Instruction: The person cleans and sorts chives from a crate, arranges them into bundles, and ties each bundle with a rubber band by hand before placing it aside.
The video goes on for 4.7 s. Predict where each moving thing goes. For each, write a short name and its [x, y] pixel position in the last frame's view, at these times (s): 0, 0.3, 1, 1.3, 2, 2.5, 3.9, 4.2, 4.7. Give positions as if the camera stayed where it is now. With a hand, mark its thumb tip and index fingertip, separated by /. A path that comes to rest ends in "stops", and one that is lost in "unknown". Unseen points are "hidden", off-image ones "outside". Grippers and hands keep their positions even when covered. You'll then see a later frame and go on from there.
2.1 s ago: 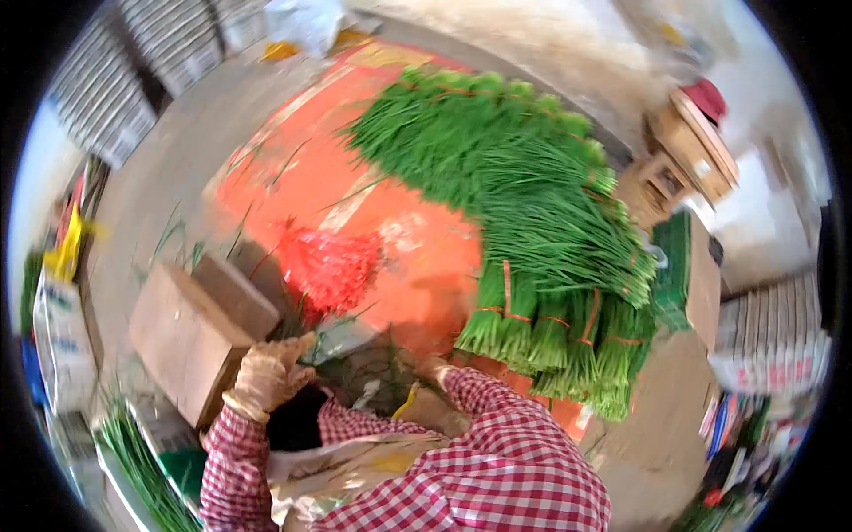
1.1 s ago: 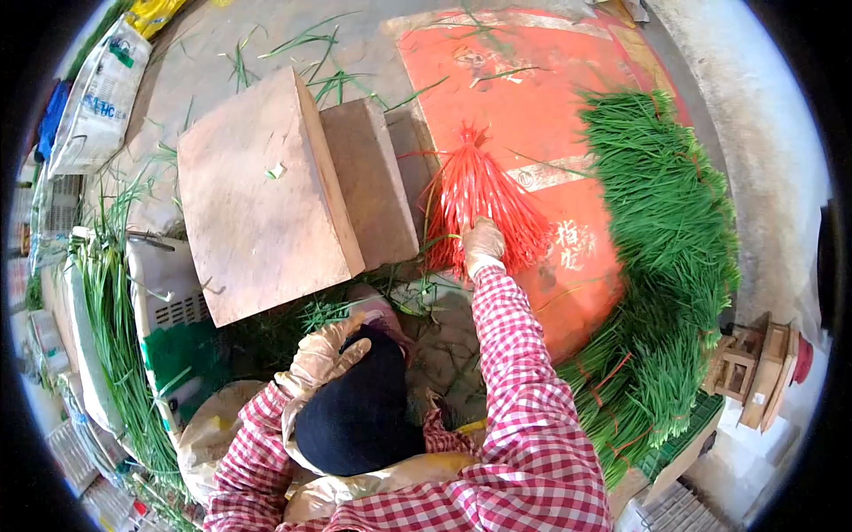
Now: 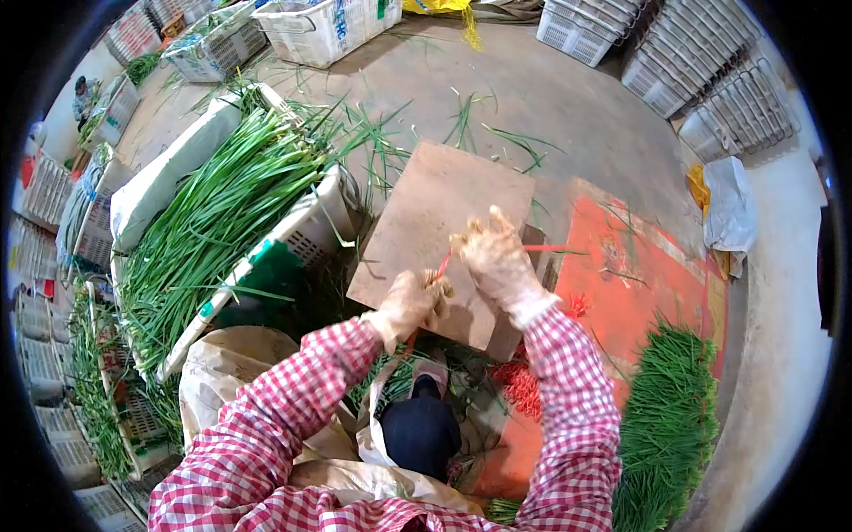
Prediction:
red tie strip: [446, 262] [436, 234] [432, 242] [436, 262] [464, 258] [462, 252] [434, 238] stops
bunch of green chives: hidden hidden hidden hidden hidden hidden [232, 202] [204, 173] [210, 174]
left hand: [447, 280]/[449, 292] [438, 245]/[436, 267] [434, 245]/[437, 272] [432, 266]/[416, 268] [228, 304]/[232, 265] [262, 239]/[244, 155] [256, 214]/[233, 160] [214, 167]/[227, 164] [217, 170]/[228, 166]
right hand: [475, 251]/[466, 239] [512, 230]/[523, 208] [470, 239]/[476, 207] [450, 273]/[450, 262] [449, 240]/[473, 253] [452, 244]/[482, 257] [346, 245]/[370, 248] [286, 210]/[309, 215] [260, 148]/[271, 154]

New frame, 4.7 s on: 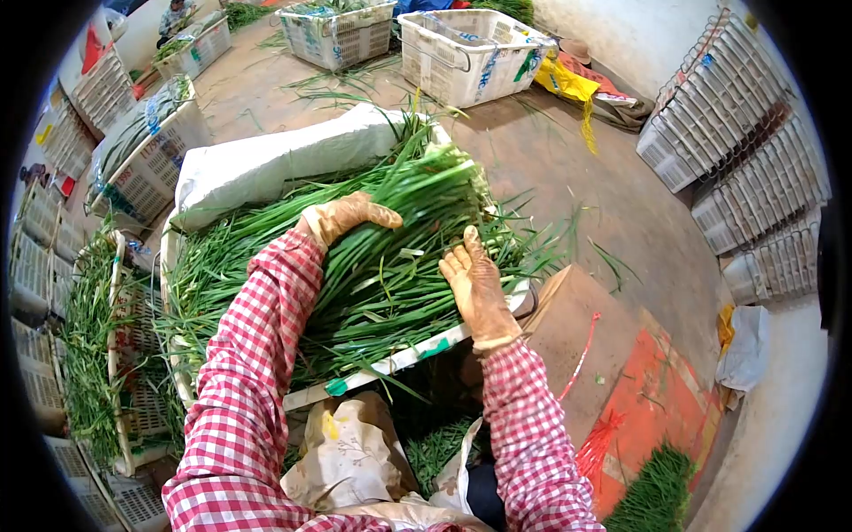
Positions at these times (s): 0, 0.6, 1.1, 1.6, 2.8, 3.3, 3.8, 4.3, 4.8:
bunch of green chives: [379, 219] [428, 339] [440, 344] [398, 366] outside [477, 476] [432, 471] outside outside
left hand: [397, 224]/[402, 220] [447, 382]/[459, 306] [473, 308]/[466, 280] [418, 393]/[418, 286] outside [414, 467]/[482, 468] [413, 459]/[473, 461] outside outside
right hand: [478, 236]/[458, 230] [525, 345]/[495, 318] [520, 347]/[493, 325] [430, 359]/[435, 334] outside [493, 478]/[478, 451] [471, 512]/[469, 477] outside outside

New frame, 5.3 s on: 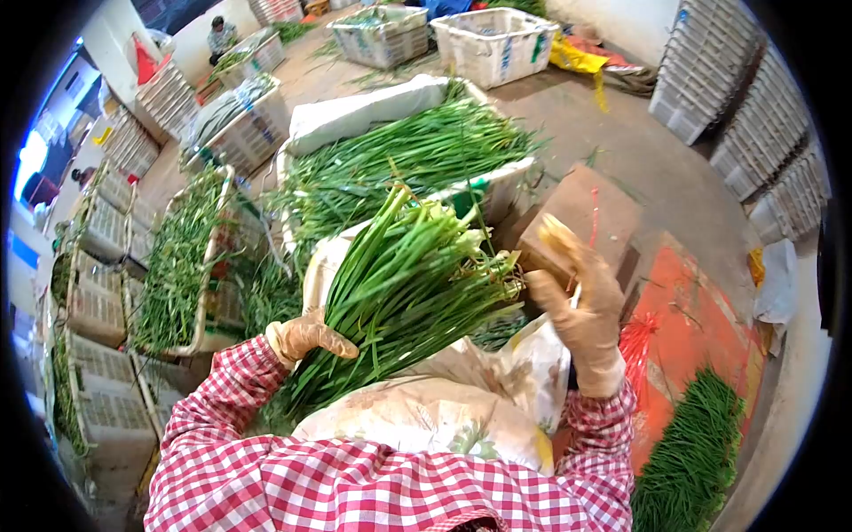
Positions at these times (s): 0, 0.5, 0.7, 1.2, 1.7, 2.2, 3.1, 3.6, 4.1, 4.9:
bunch of green chives: [386, 303] [332, 356] [339, 350] [342, 351] [324, 352] [322, 355] [331, 348] [329, 348] [324, 344] [330, 351]
left hand: [350, 354]/[373, 303] [316, 421]/[319, 381] [314, 415]/[320, 381] [309, 408]/[317, 388] [305, 406]/[312, 401] [300, 409]/[307, 404] [303, 399]/[311, 394] [303, 403]/[311, 396] [305, 400]/[315, 393] [306, 397]/[317, 389]
right hand: [528, 278]/[556, 226] [351, 308]/[346, 290] [367, 294]/[375, 290] [444, 252]/[449, 262] [348, 284]/[352, 271] [430, 248]/[436, 231] [378, 279]/[392, 278] [470, 270]/[478, 255] [391, 310]/[397, 297] [467, 270]/[469, 265]

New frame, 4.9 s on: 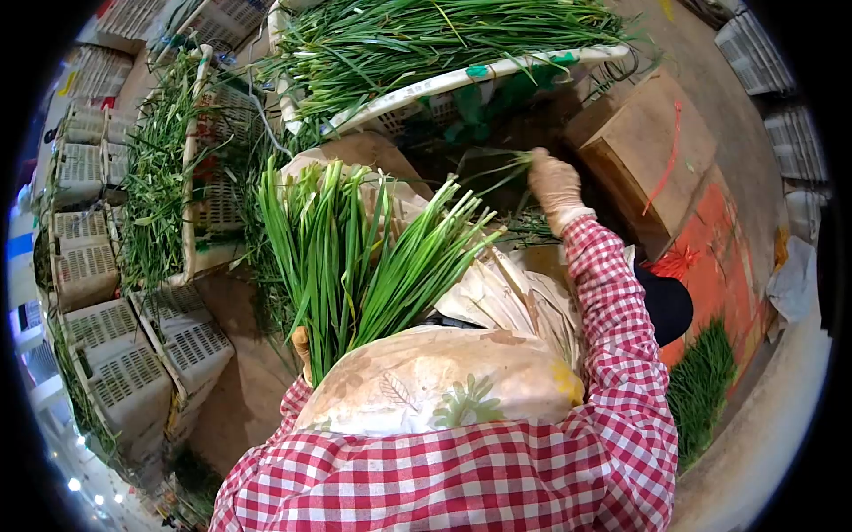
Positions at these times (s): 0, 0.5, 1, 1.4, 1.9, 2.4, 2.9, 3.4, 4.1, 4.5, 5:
bunch of green chives: [357, 269] [352, 265] [352, 265] [364, 263] [362, 259] [366, 262] [375, 255] [382, 255] [390, 261] [400, 260] [393, 255]
left hand: [333, 336]/[344, 323] [332, 340]/[343, 326] [332, 339]/[345, 325] [335, 340]/[349, 323] [337, 337]/[350, 321] [338, 339]/[353, 322] [336, 334]/[353, 313] [349, 340]/[346, 270] [340, 349]/[371, 282] [347, 341]/[371, 287] [312, 322]/[357, 290]
right hand: [535, 164]/[537, 158] [452, 201]/[446, 206] [506, 242]/[477, 260] [517, 140]/[455, 143] [589, 124]/[573, 113] [479, 208]/[470, 210] [489, 178]/[470, 192] [471, 186]/[471, 144] [417, 213]/[417, 183] [432, 168]/[432, 158] [479, 164]/[472, 134]

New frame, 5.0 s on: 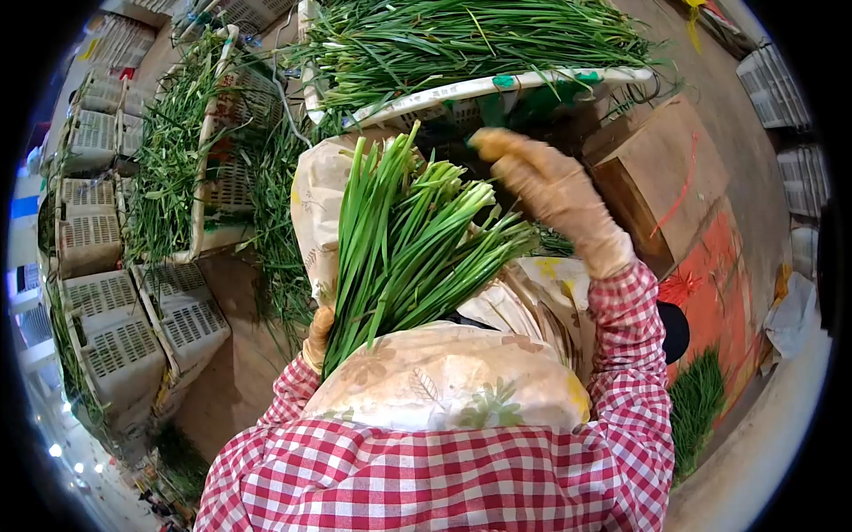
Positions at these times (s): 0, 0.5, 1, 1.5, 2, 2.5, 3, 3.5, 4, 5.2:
bunch of green chives: [406, 253] [400, 252] [389, 253] [375, 257] [396, 256] [400, 260] [399, 256] [399, 251] [404, 253] [423, 249]
left hand: [320, 312]/[366, 284] [298, 287]/[344, 251] [294, 290]/[347, 254] [298, 287]/[353, 253] [308, 297]/[361, 262] [307, 279]/[359, 251] unknown
right hand: [502, 173]/[497, 143] [597, 124]/[603, 133] [612, 134]/[612, 130] [460, 238]/[458, 229] [477, 163]/[480, 144] [525, 163]/[529, 162] [542, 166]/[541, 140] [421, 219]/[432, 151] [425, 205]/[429, 183] [593, 109]/[593, 113]

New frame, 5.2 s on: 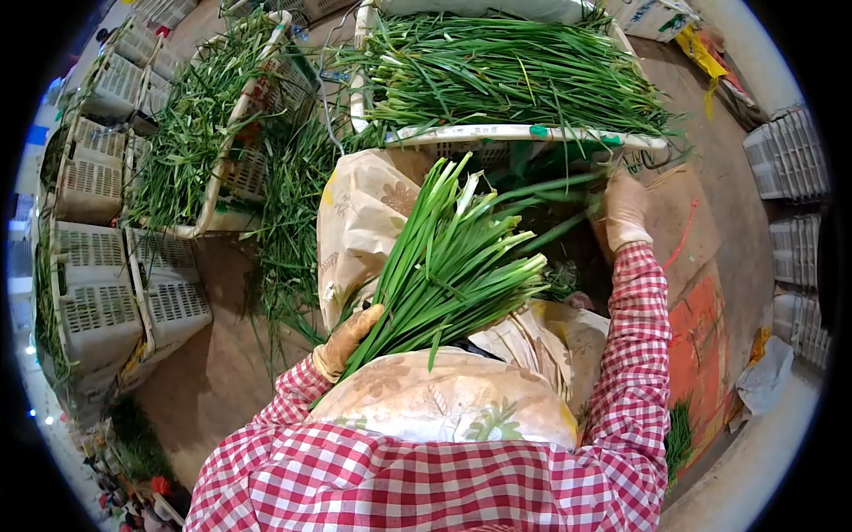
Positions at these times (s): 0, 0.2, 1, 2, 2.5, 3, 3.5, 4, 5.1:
bunch of green chives: [446, 273] [446, 272] [436, 271] [450, 271] [455, 275] [443, 272] [432, 276] [417, 273] [432, 276]
left hand: [373, 306]/[403, 306] [376, 308]/[404, 308] [370, 300]/[401, 293] [377, 304]/[407, 303] [376, 309]/[401, 304] [362, 316]/[386, 288] [370, 309]/[384, 282] [351, 282]/[393, 276] [346, 267]/[408, 262]
right hand: [613, 170]/[611, 173] [543, 169]/[540, 144] [556, 170]/[556, 164] [512, 186]/[499, 182] [537, 173]/[526, 190] [545, 222]/[533, 233] [591, 205]/[593, 195] [635, 264]/[616, 283] [409, 276]/[410, 258]

